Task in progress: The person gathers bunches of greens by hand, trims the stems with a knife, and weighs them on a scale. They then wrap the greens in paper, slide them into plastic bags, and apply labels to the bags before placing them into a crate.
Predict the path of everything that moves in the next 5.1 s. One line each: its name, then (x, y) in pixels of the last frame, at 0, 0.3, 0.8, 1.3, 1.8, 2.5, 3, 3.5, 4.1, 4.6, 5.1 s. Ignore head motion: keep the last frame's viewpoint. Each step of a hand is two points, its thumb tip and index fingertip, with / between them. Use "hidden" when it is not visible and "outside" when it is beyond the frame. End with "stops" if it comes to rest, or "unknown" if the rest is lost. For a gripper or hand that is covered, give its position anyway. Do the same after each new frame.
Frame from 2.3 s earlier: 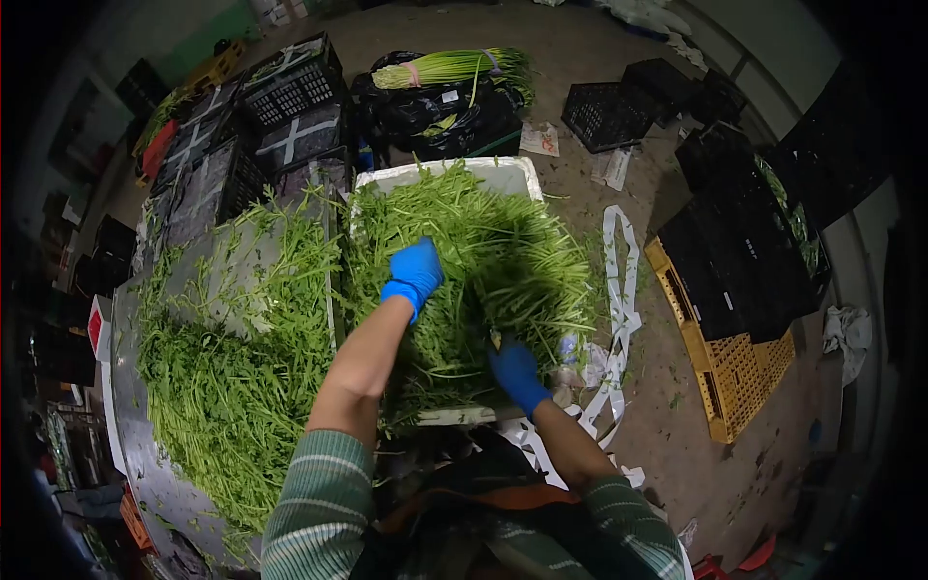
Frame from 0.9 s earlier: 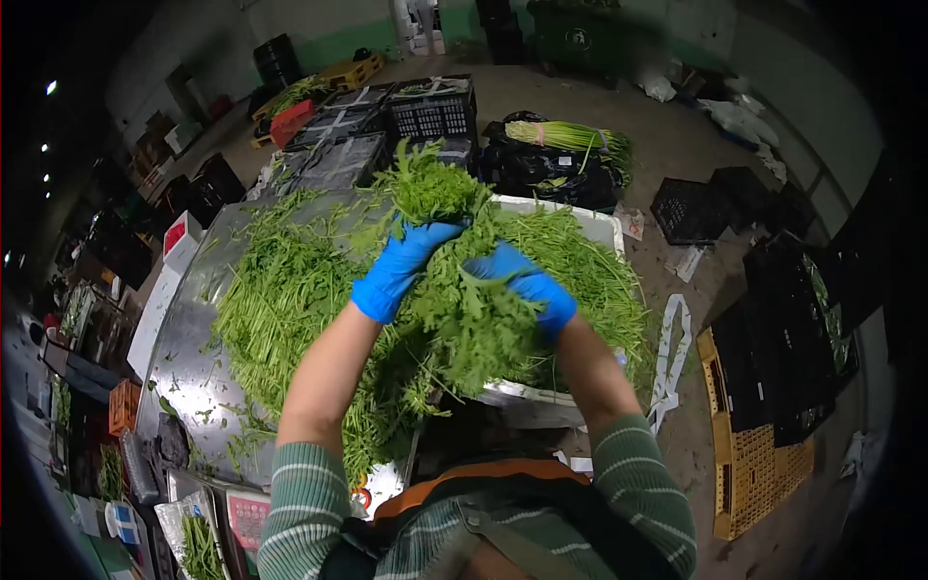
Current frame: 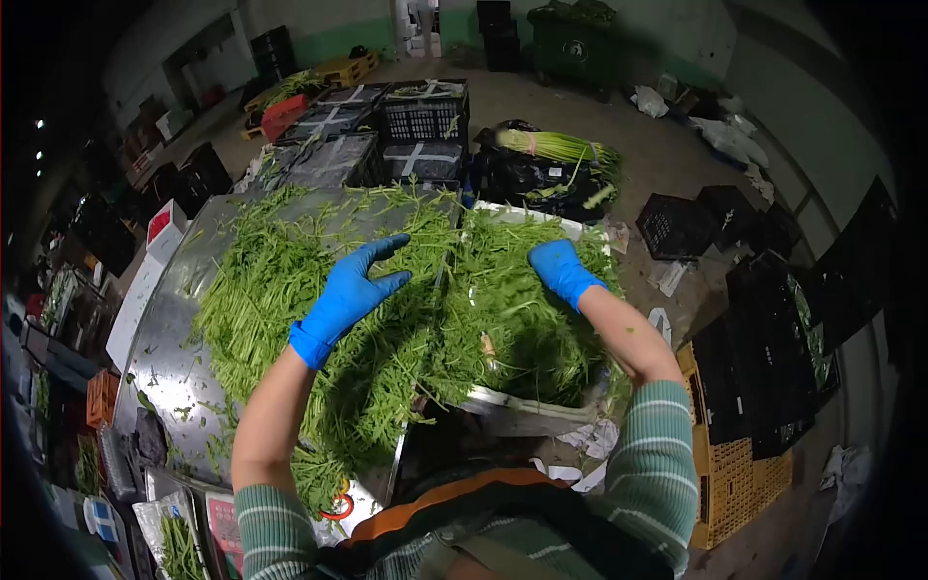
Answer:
bunch of leafy greens: (525, 290) (500, 279) (497, 214) (502, 254) (506, 264) (501, 260) (516, 220) (535, 216) (519, 221) (516, 173) (531, 248)
left hand: (408, 277)/(404, 240) (462, 280)/(486, 237) (457, 258)/(454, 241) (474, 248)/(464, 213) (437, 263)/(458, 204) (485, 268)/(481, 223) (503, 254)/(500, 245) (499, 257)/(488, 235) (442, 237)/(441, 215) (472, 285)/(473, 288) (541, 340)/(551, 344)
right hand: (537, 262)/(538, 265) (496, 237)/(490, 237) (541, 187)/(518, 160) (531, 218)/(499, 204) (543, 220)/(510, 208) (536, 210)/(508, 193) (558, 180)/(540, 157) (572, 186)/(557, 158) (549, 184)/(540, 155) (540, 149)/(541, 117) (553, 211)/(552, 214)

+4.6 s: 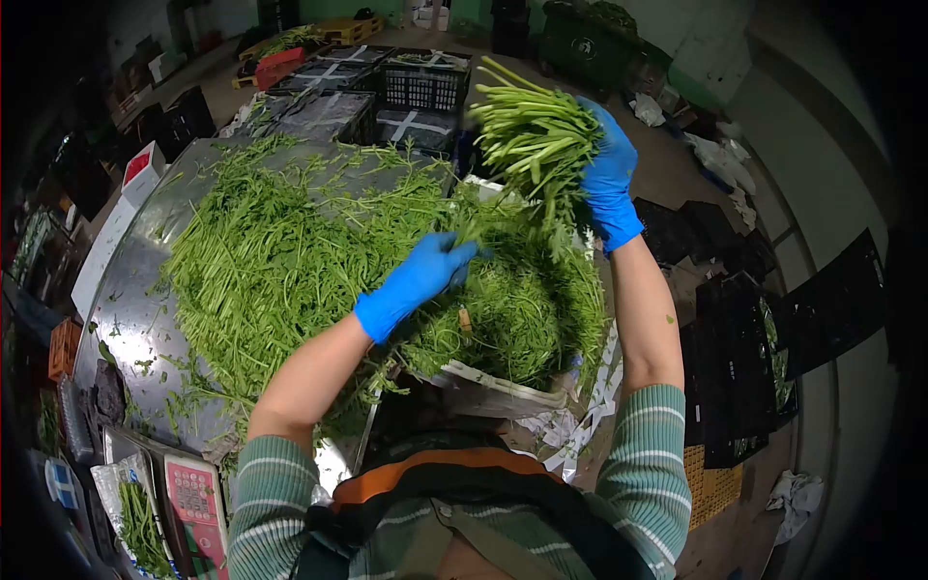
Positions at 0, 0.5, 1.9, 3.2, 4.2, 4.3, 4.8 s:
bunch of leafy greens: (544, 148) (529, 227) (270, 362) (134, 557) (128, 555) (128, 555) hidden
white printed wrapping sheet: (132, 510) (132, 510) (132, 510) (132, 510) (139, 498) (139, 505) (136, 557)
left hand: (475, 254)/(473, 257) (544, 316)/(548, 322) (260, 401)/(243, 360) unknown
right hand: (569, 131)/(577, 101) (556, 194)/(555, 197) (306, 259)/(301, 264) (151, 521)/(133, 520) (130, 503)/(131, 497) (130, 502)/(130, 496) (107, 527)/(96, 525)

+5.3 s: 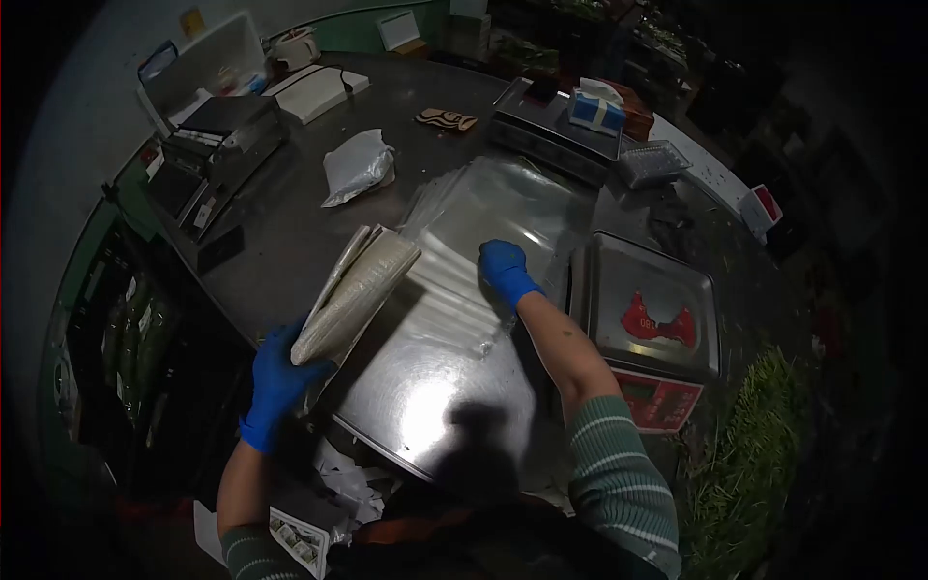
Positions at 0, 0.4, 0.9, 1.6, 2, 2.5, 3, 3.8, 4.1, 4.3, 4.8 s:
bunch of leafy greens: hidden hidden hidden (411, 360) (408, 349) (402, 351) (404, 329) (427, 334) (412, 282) hidden hidden
white printed wrapping sheet: (357, 293) (373, 308) (391, 297) (435, 320) (433, 301) (431, 301) (417, 263) (419, 278) (435, 314) (440, 370) (505, 288)
clear plastic bag: (486, 239) (468, 239) (442, 251) (432, 313) (432, 290) (430, 298) (416, 284) (423, 346) (436, 334) (448, 391) (502, 353)
left hand: (330, 366)/(308, 316) (326, 361)/(321, 310) (369, 341)/(366, 297) (380, 375)/(380, 349) (387, 356)/(389, 324) (384, 352)/(381, 332) (359, 281)/(351, 267) (354, 290)/(358, 286) (336, 277)/(385, 249) (351, 293)/(375, 280) (388, 264)/(447, 236)
right hand: (487, 257)/(488, 256) (478, 252)/(480, 253) (395, 280)/(397, 274) (458, 379)/(471, 346) (451, 356)/(465, 330) (445, 357)/(462, 334) (477, 274)/(480, 281) (483, 336)/(467, 324) (532, 289)/(515, 275) (526, 314)/(516, 305) (595, 300)/(588, 278)

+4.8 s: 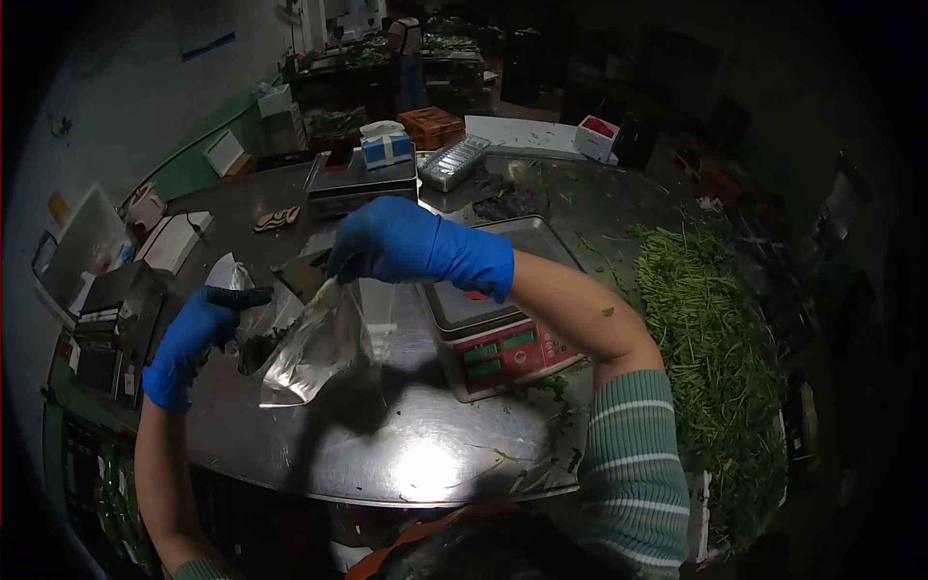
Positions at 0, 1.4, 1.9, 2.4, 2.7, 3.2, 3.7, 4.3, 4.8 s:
bunch of leafy greens: hidden (300, 372) (326, 395) (328, 394) (335, 400) (333, 410) (334, 410) (308, 406) (275, 435)
white printed wrapping sheet: (316, 312) (425, 148) (504, 222) (510, 239) stops
clear plastic bag: (316, 348) (302, 364) (330, 404) (335, 404) (341, 408) (335, 413) (336, 412) (308, 406) (275, 435)
left hand: (224, 324)/(256, 295) (264, 296)/(282, 284) (305, 424)/(311, 390) (346, 462)/(360, 437) (359, 471)/(366, 452) (351, 488)/(358, 474) (310, 449)/(322, 449) (281, 413)/(306, 397) (270, 456)/(267, 431)
right hand: (348, 280)/(338, 270) (524, 39)/(505, 33) (519, 281)/(509, 267) (412, 456)/(410, 454) (459, 466)/(459, 461) (419, 430)/(397, 432) (385, 400)/(393, 407) (308, 405)/(309, 397) (320, 433)/(319, 399)

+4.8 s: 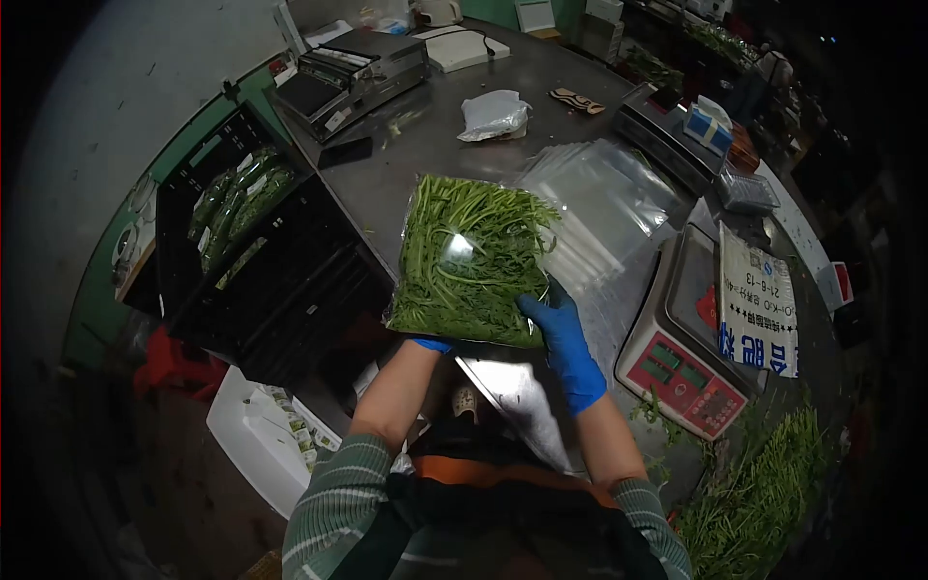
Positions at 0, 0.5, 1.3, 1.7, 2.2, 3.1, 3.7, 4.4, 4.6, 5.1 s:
bunch of leafy greens: (473, 261) (384, 195) hidden hidden hidden hidden hidden hidden hidden hidden
white printed wrapping sheet: (757, 302) (757, 302) (758, 308) (732, 330) (732, 321) stops
clear plastic bag: (473, 261) (384, 195) hidden hidden hidden hidden hidden hidden hidden hidden
wooden-handled knife: hidden hidden hidden hidden hidden outside (699, 494) stops
left hand: (447, 272)/(462, 251) (331, 203)/(337, 190) (414, 146)/(424, 116) (725, 389)/(751, 371) (754, 521)/(771, 509) (751, 514)/(760, 504) (768, 504)/(774, 491) (759, 481)/(760, 471) (784, 484)/(788, 475) (780, 501)/(799, 478)
right hand: (524, 297)/(539, 269) (477, 241)/(491, 208) (723, 327)/(725, 323) (736, 434)/(756, 416) (764, 540)/(766, 538) outside (759, 518)/(778, 498) (804, 440)/(816, 430) (798, 465)/(805, 447) (790, 495)/(793, 490)

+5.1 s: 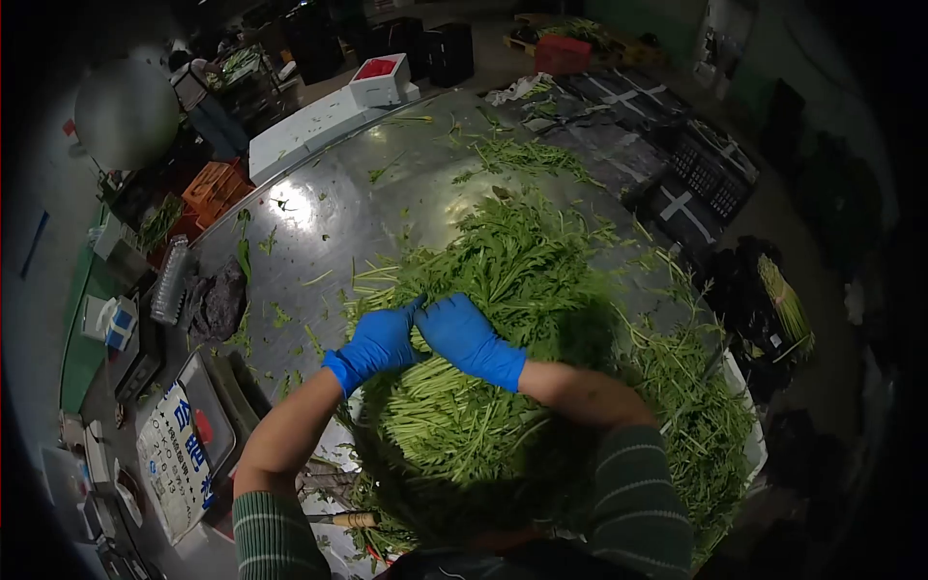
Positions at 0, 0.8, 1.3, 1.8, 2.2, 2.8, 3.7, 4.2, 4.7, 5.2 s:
bunch of leafy greens: (486, 297) (549, 404) (718, 483) (741, 425) (703, 523) (683, 506) (297, 469) (253, 498) (310, 501) (287, 491)
left hand: (430, 364)/(423, 296) (513, 459)/(503, 403) (499, 360)/(480, 307) outside/(679, 573) (704, 495)/(710, 442) (643, 525)/(654, 502) (278, 475)/(306, 443) (212, 499)/(214, 458) (278, 498)/(297, 494) (277, 525)/(290, 506)
right hand: (437, 328)/(432, 319) (530, 402)/(520, 379) (697, 527)/(682, 497) (711, 490)/(717, 481) (749, 516)/(758, 498) (714, 445)/(719, 436) (391, 540)/(396, 539) (385, 471)/(386, 466) (372, 498)/(374, 499) (367, 516)/(364, 503)

